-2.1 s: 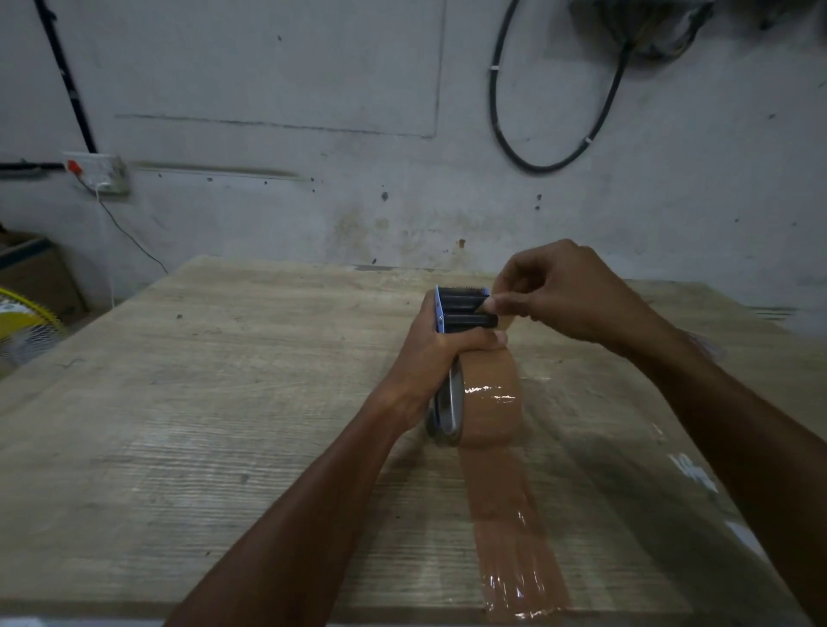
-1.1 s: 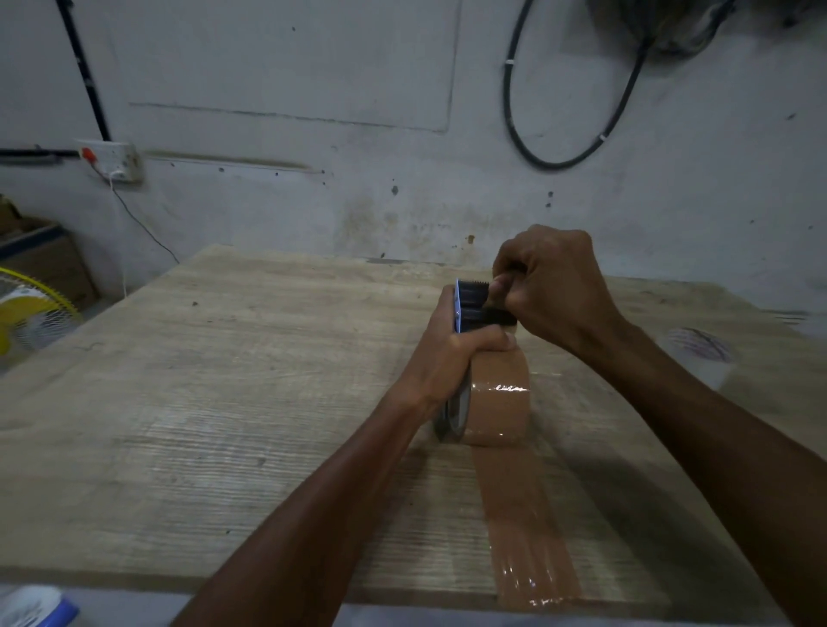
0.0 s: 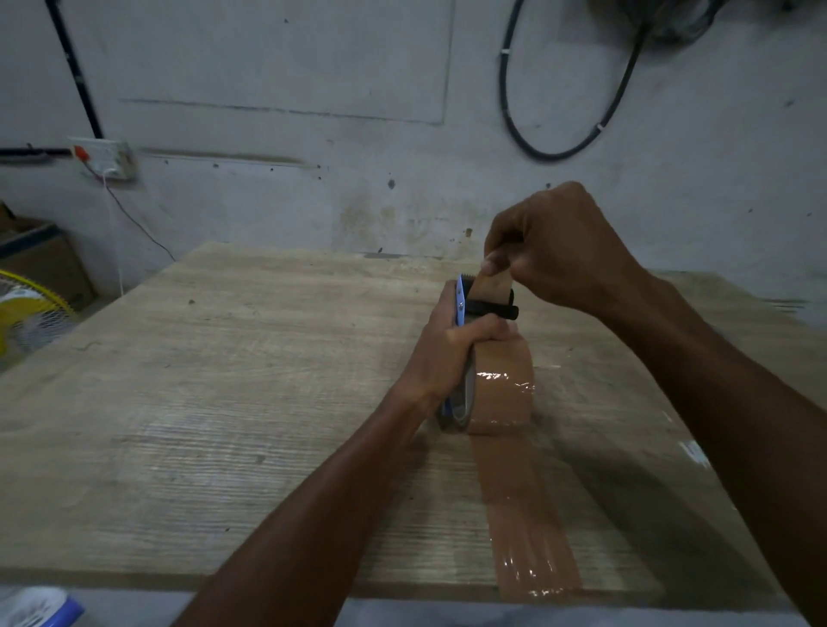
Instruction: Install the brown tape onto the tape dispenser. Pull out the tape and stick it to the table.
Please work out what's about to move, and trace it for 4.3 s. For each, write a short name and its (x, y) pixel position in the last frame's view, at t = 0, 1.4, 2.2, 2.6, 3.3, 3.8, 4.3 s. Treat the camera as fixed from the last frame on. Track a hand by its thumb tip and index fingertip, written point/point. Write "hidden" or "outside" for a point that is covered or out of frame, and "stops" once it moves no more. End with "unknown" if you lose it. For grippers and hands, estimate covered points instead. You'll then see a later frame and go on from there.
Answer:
blue tape dispenser with brown tape roll: (486, 356) (480, 351) (476, 327) (502, 318) stops
left hand: (505, 326)/(493, 299) (493, 311)/(496, 307) (478, 298)/(463, 299) (476, 290)/(485, 282) (473, 294)/(471, 273) (474, 292)/(466, 272) (498, 212)/(493, 231)
right hand: (490, 260)/(483, 257) (499, 224)/(500, 229) (456, 403)/(468, 372) (497, 318)/(502, 312) (499, 303)/(489, 340) (500, 303)/(488, 326) (497, 304)/(508, 348)

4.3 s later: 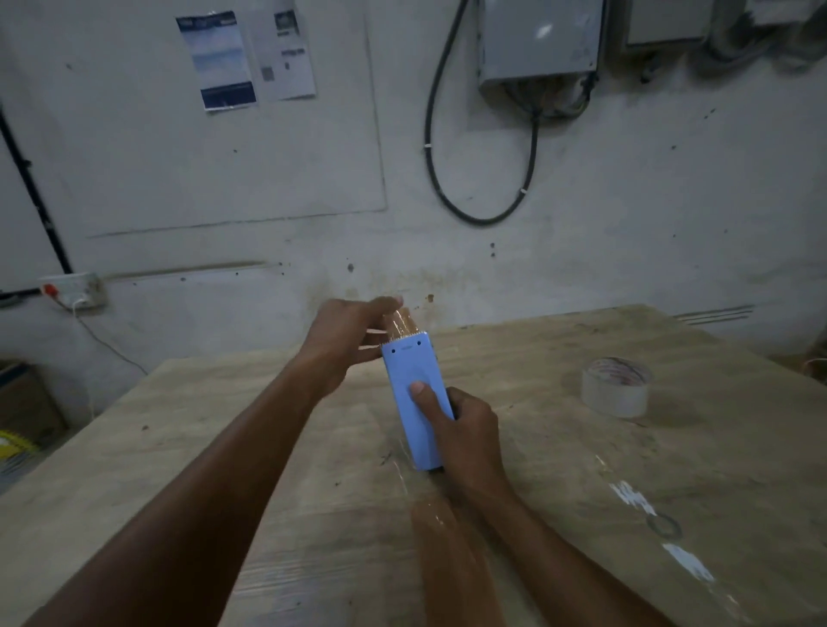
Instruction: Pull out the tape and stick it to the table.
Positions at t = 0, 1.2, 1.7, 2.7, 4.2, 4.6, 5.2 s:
blue tape dispenser with brown tape roll: (419, 398) outside outside outside outside outside outside
left hand: (402, 304)/(403, 320) (453, 505)/(440, 505) (450, 521)/(452, 511) (501, 480)/(502, 458) (540, 502)/(536, 470) (537, 510)/(535, 470) (545, 523)/(535, 477)
right hand: (416, 384)/(431, 425) (451, 600)/(446, 617) (452, 582)/(460, 604) (457, 592)/(458, 615) outside outside outside

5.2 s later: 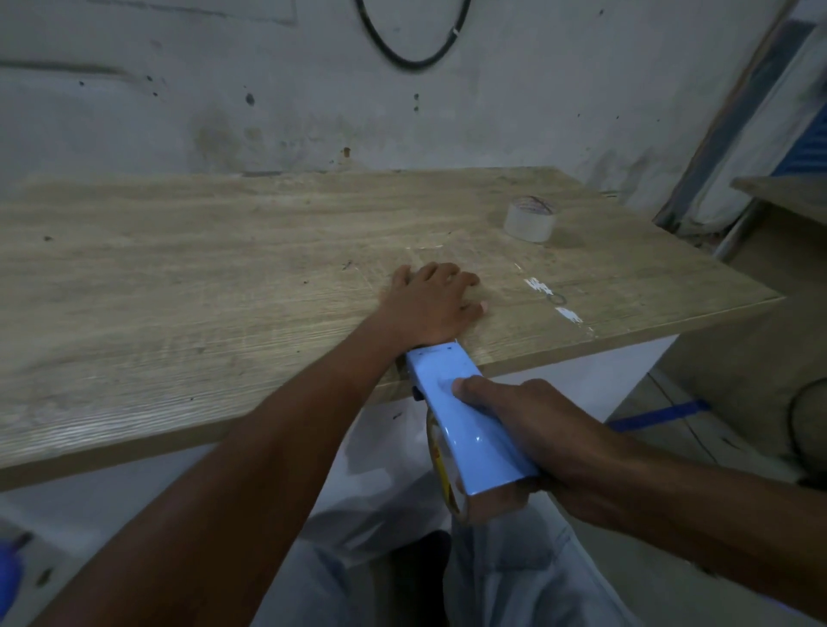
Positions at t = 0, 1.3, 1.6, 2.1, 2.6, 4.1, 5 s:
blue tape dispenser with brown tape roll: (472, 429) (471, 430) (483, 453) (477, 462) (479, 458) (491, 467) (497, 488)
left hand: (482, 301)/(473, 277) (485, 302)/(475, 278) (484, 299)/(475, 278) (495, 313)/(480, 287) (487, 316)/(477, 290) stops
right hand: (446, 389)/(456, 416) (432, 361)/(440, 400) (445, 379)/(449, 425) (443, 385)/(449, 427) (443, 389)/(450, 425) (454, 387)/(468, 441) (462, 414)/(471, 464)

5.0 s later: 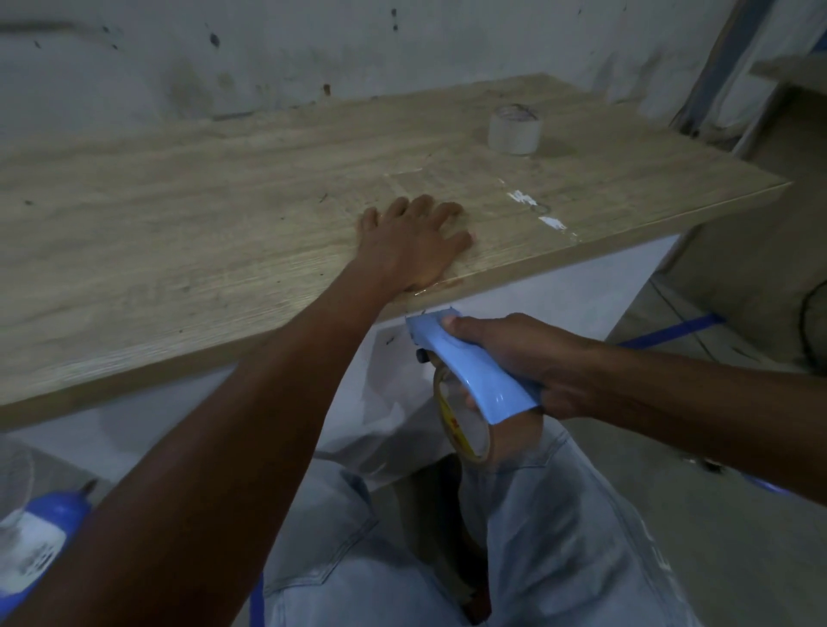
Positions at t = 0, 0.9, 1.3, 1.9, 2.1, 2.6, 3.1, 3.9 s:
blue tape dispenser with brown tape roll: (476, 383) (504, 278) (440, 141) (422, 145) (423, 142) (421, 143) (420, 145) (412, 139)
left hand: (469, 231)/(456, 205) (395, 187)/(377, 176) (321, 191)/(302, 195) (321, 191)/(296, 178) (321, 191)/(295, 179) (320, 191)/(296, 180) (322, 192)/(296, 181) (322, 185)/(289, 161)
right hand: (439, 320)/(450, 364) (479, 238)/(470, 268) (438, 153)/(436, 137) (411, 182)/(418, 174) (417, 180)/(417, 153) (417, 176)/(415, 167) (413, 175)/(414, 162) (405, 162)/(406, 141)

